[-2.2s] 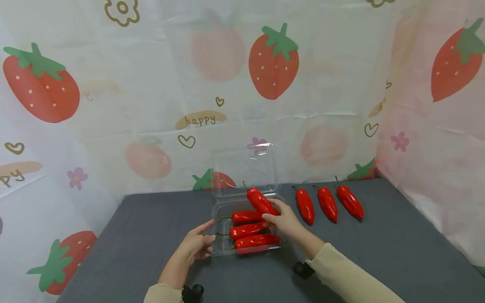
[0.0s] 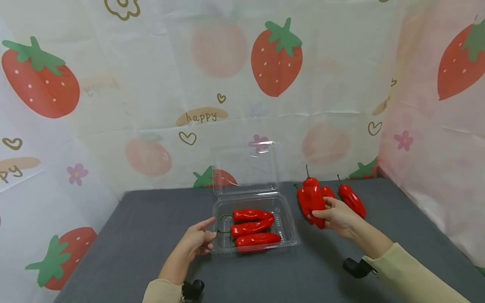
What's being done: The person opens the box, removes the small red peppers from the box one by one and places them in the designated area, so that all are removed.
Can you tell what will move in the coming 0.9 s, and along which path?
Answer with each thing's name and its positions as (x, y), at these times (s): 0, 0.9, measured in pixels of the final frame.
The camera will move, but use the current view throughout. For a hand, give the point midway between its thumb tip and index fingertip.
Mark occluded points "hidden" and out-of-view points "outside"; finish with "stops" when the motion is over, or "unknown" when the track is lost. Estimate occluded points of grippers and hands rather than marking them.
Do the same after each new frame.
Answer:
red pepper: (314, 200) (344, 196)
right hand: (306, 201) (334, 196)

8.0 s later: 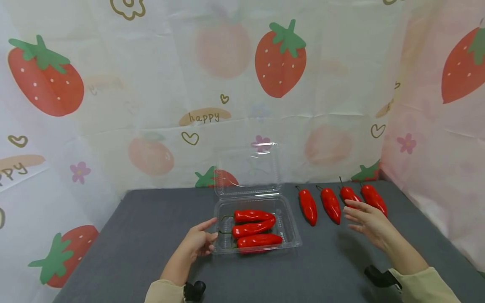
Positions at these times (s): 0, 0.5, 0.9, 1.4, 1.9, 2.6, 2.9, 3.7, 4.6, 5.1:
red pepper: (259, 242) (259, 242) (259, 242) (259, 242) (259, 242) (259, 242) (253, 242) (254, 242) (260, 223) (273, 219)
right hand: (333, 201) (327, 203) (314, 204) (292, 211) (269, 218) (254, 228) (252, 231) (251, 233) (257, 213) (268, 211)

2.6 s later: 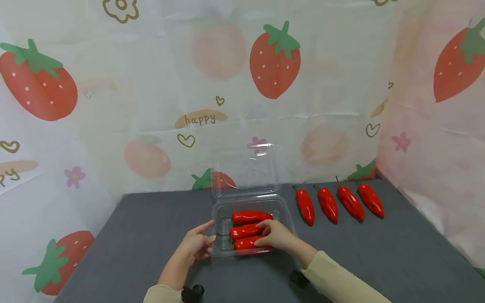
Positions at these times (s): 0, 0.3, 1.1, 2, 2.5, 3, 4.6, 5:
red pepper: (251, 243) (251, 243) (252, 243) (258, 225) (271, 220) (296, 226) (325, 261) (328, 267)
right hand: (252, 229) (250, 233) (249, 234) (255, 215) (265, 212) (285, 212) (310, 244) (312, 250)

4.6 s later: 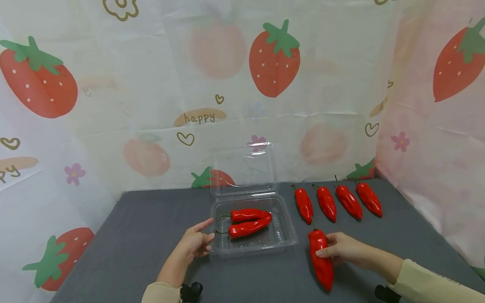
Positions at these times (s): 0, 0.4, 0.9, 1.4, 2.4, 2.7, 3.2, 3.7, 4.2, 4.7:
right hand: (308, 243) (310, 249) (311, 248) (314, 247) (314, 225) (303, 218) (281, 212) (264, 214) (252, 216) (247, 218)

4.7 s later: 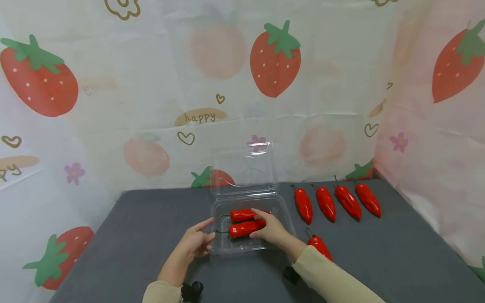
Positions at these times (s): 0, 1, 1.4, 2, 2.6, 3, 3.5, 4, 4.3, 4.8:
red pepper: (248, 228) (249, 227) (246, 223) (250, 214) (261, 208) (271, 211) (283, 211) (293, 214) (302, 215) (313, 217)
right hand: (247, 217) (248, 223) (246, 221) (248, 213) (258, 206) (266, 208) (276, 208) (286, 205) (292, 207) (301, 206)

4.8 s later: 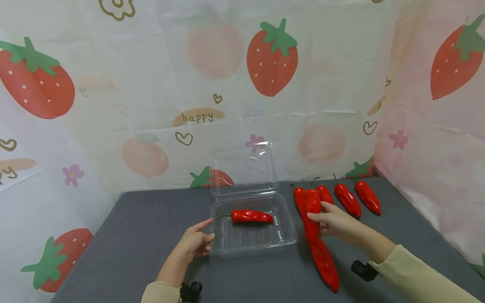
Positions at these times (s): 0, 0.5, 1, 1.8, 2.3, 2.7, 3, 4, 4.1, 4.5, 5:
red pepper: (312, 216) (327, 221) (338, 230) (346, 243) (349, 251) (350, 255) stops
right hand: (300, 206) (314, 212) (329, 217) (335, 229) (336, 237) (336, 243) (335, 242) (344, 226) (344, 222) (333, 212) (315, 209)

